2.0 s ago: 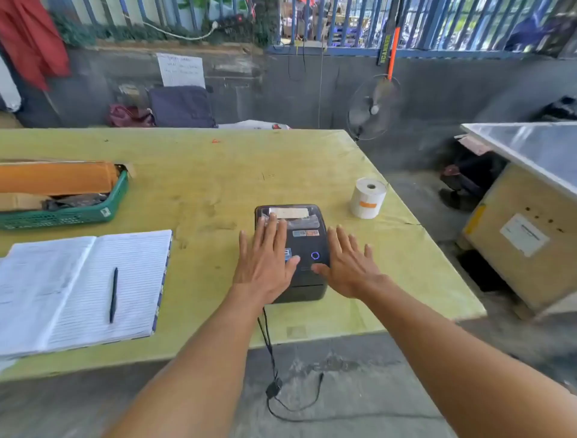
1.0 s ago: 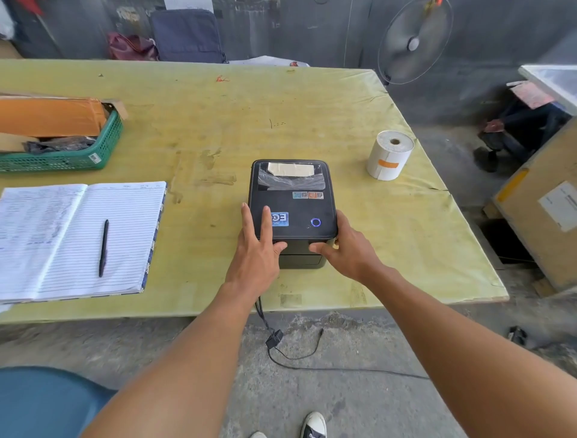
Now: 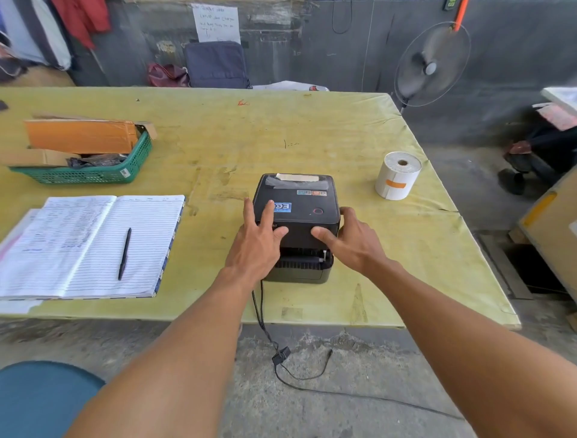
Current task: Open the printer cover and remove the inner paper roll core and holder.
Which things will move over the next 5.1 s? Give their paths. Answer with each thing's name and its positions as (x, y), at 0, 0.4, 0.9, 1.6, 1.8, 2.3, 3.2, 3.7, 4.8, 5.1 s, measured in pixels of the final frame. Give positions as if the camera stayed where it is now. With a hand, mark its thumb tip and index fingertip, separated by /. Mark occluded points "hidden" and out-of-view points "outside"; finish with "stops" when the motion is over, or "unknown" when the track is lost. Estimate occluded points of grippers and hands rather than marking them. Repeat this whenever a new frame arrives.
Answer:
black label printer cover: (297, 205) (301, 166) (300, 137) (300, 135) (301, 135) (296, 142) stops
brown cardboard roll core: hidden (295, 212) (295, 212) (295, 212) (295, 212) (295, 212) (328, 183) (383, 211) (401, 228) (391, 227)
black plastic spindle rod: hidden hidden hidden hidden hidden hidden hidden hidden (408, 230) (420, 228)
black plastic holder end plate: hidden hidden (273, 209) (273, 209) (273, 209) (273, 209) (308, 170) (358, 202) (376, 224) (364, 226)
black plastic holder end plate: hidden hidden (319, 212) (319, 212) (319, 212) (319, 212) (353, 191) (409, 217) hidden hidden
left hand: (283, 226)/(267, 199) (275, 163)/(253, 142) (279, 116)/(268, 110) (278, 113)/(271, 112) (278, 116)/(271, 112) (258, 188)/(259, 174) (315, 170)/(314, 175) (388, 204)/(379, 206) (405, 221)/(390, 224) (395, 221)/(380, 226)
right hand: (314, 226)/(338, 212) (320, 153)/(335, 175) (322, 111)/(333, 143) (325, 108)/(330, 142) (327, 110)/(330, 145) (340, 198)/(337, 196) (349, 186)/(345, 193) (406, 211)/(400, 218) (431, 222)/(425, 240) (448, 223)/(439, 226)

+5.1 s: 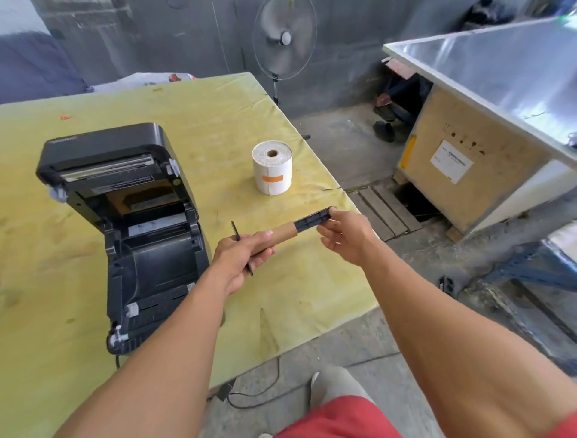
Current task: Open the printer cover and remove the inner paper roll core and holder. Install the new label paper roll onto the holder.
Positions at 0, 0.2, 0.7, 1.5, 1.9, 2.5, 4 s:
brown cardboard roll core: (273, 238) (265, 242) (268, 226) (259, 225) (296, 242) (286, 264) (284, 257)
black plastic spindle rod: (306, 223) (337, 241) (317, 252) stops
black plastic holder end plate: (243, 248) (236, 252) (242, 235) (238, 235) (236, 266) (257, 269) (261, 268)
left hand: (273, 232)/(264, 237) (266, 237)/(261, 243) (268, 220)/(262, 227) (263, 215)/(262, 223) (242, 260)/(253, 256) (263, 272)/(256, 267) (248, 213)/(248, 202)
right hand: (329, 212)/(321, 217) (348, 215)/(342, 219) (308, 228)/(307, 229) (270, 208)/(274, 222) (301, 226)/(306, 229) (268, 257)/(277, 239) (292, 184)/(292, 168)

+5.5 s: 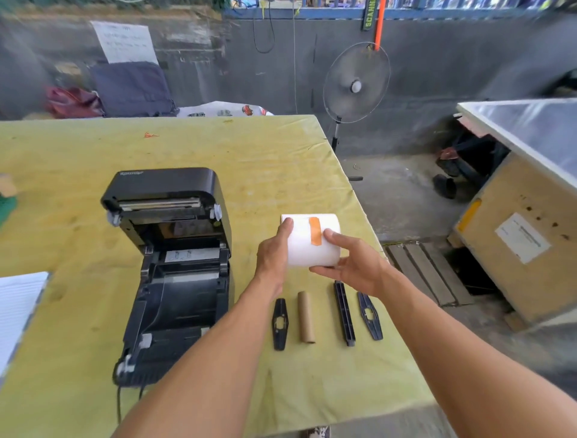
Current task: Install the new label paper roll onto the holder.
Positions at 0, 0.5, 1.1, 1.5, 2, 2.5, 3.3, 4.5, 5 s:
white label paper roll: (311, 239) (284, 275) (285, 267) (287, 260) (295, 257) (285, 256) (279, 249) (284, 280) (290, 267)
small orange tape strip: (316, 230) (286, 258) (283, 246) (287, 239) (300, 228) (317, 228) (322, 254) stops
left hand: (288, 219)/(298, 239) (258, 246)/(267, 265) (260, 237)/(272, 256) (265, 234)/(273, 254) (276, 236)/(281, 256) (264, 238)/(267, 255) (262, 232)/(265, 246) (260, 251)/(266, 266) (270, 241)/(274, 255)
right hand: (319, 235)/(312, 242) (285, 283)/(286, 260) (288, 255)/(292, 258) (295, 239)/(296, 239) (306, 216)/(305, 219) (322, 222)/(327, 226) (329, 260)/(333, 266) (353, 314)/(352, 309) (347, 294)/(348, 290)

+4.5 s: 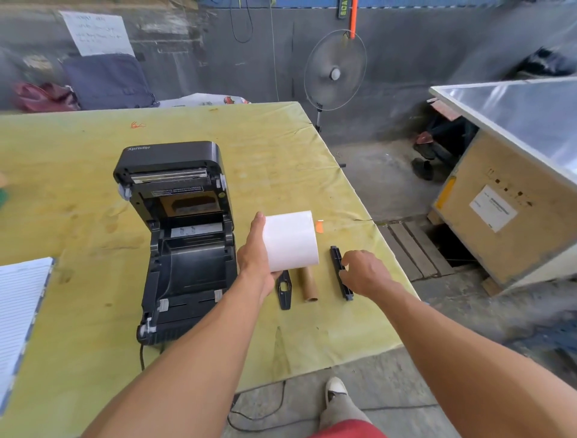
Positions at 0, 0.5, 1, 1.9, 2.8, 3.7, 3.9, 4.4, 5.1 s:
black plastic spindle rod: (342, 273) (340, 274) (343, 211) (326, 222) (324, 224) (320, 222) (319, 221) (324, 221) hidden
black plastic holder end plate: (364, 279) (364, 279) (364, 279) (364, 279) (363, 277) (326, 226) (322, 222) (326, 221) (319, 223)
white label paper roll: (288, 240) (291, 231) (292, 227) (304, 225) (303, 228) (299, 225) stops
left hand: (265, 215)/(271, 230) (273, 208)/(276, 223) (272, 207)/(276, 222) (283, 202)/(284, 220) (286, 206)/(283, 222) (281, 203)/(280, 219) (278, 201)/(278, 218) stops
right hand: (350, 270)/(348, 267) (343, 255)/(343, 251) (351, 200)/(364, 191) (334, 211)/(324, 218) (359, 261)/(361, 262) (334, 218)/(331, 215) (327, 212)/(324, 208) (335, 223)/(329, 207) (324, 218)/(322, 220)

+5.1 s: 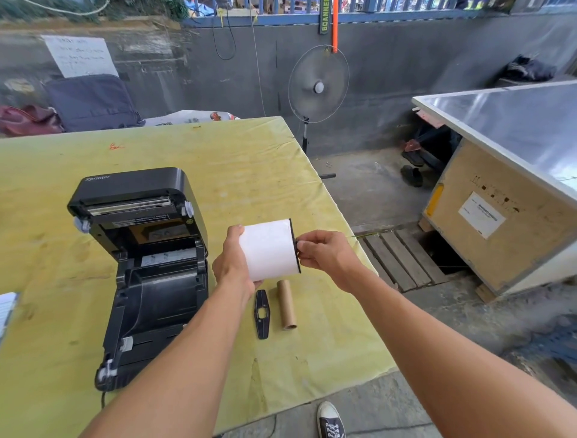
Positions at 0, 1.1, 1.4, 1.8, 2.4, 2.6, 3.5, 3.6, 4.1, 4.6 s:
black plastic spindle rod: hidden (261, 240) (263, 239) (261, 244) (254, 251) hidden hidden hidden hidden hidden
black plastic holder end plate: (261, 313) (263, 313) (264, 312) (254, 251) (247, 248) (250, 253) (239, 242) (237, 243) (235, 240) (182, 272)
black plastic holder end plate: (295, 246) (319, 216) (320, 213) (318, 217) (313, 231) (315, 237) (296, 230) (294, 230) (292, 229) (235, 255)
white label paper roll: (269, 249) (292, 233) (293, 233) (291, 237) (287, 246) (289, 248) (275, 239) (272, 239) (271, 237) (226, 262)
left hand: (247, 226)/(248, 242) (262, 292)/(248, 288) (266, 311)/(254, 302) (247, 243)/(258, 257) (249, 244)/(259, 252) (247, 245)/(252, 264) (234, 242)/(238, 231) (232, 242)/(236, 232) (230, 233)/(241, 251) (200, 254)/(213, 266)
right hand: (298, 242)/(295, 244) (300, 217)/(305, 230) (302, 216)/(306, 229) (299, 219)/(308, 230) (296, 227)/(306, 241) (299, 229)/(308, 243) (285, 221)/(289, 230) (283, 221)/(288, 231) (282, 216)/(294, 226) (241, 242)/(257, 247)

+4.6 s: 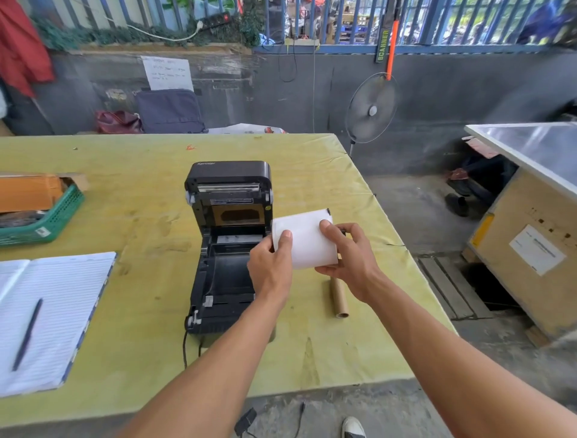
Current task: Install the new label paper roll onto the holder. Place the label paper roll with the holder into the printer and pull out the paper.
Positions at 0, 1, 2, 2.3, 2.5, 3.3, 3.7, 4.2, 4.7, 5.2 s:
white label paper roll: (304, 240) (231, 244) (231, 251) (232, 253) (232, 253) (233, 255) (232, 255) (232, 259) stops
left hand: (285, 230)/(293, 242) (215, 237)/(224, 239) (216, 246)/(201, 265) (218, 248)/(203, 268) (218, 247)/(202, 267) (218, 253)/(201, 273) (218, 252)/(201, 273) (218, 252)/(214, 265) (222, 264)/(213, 228) (221, 275)/(222, 250)
right hand: (321, 224)/(328, 233) (246, 230)/(256, 227) (245, 243)/(252, 260) (247, 241)/(256, 254) (249, 240)/(256, 254) (270, 260)/(270, 246) (242, 255)/(258, 243) (246, 260)/(261, 248) (245, 273)/(249, 234) (245, 269)/(250, 257)

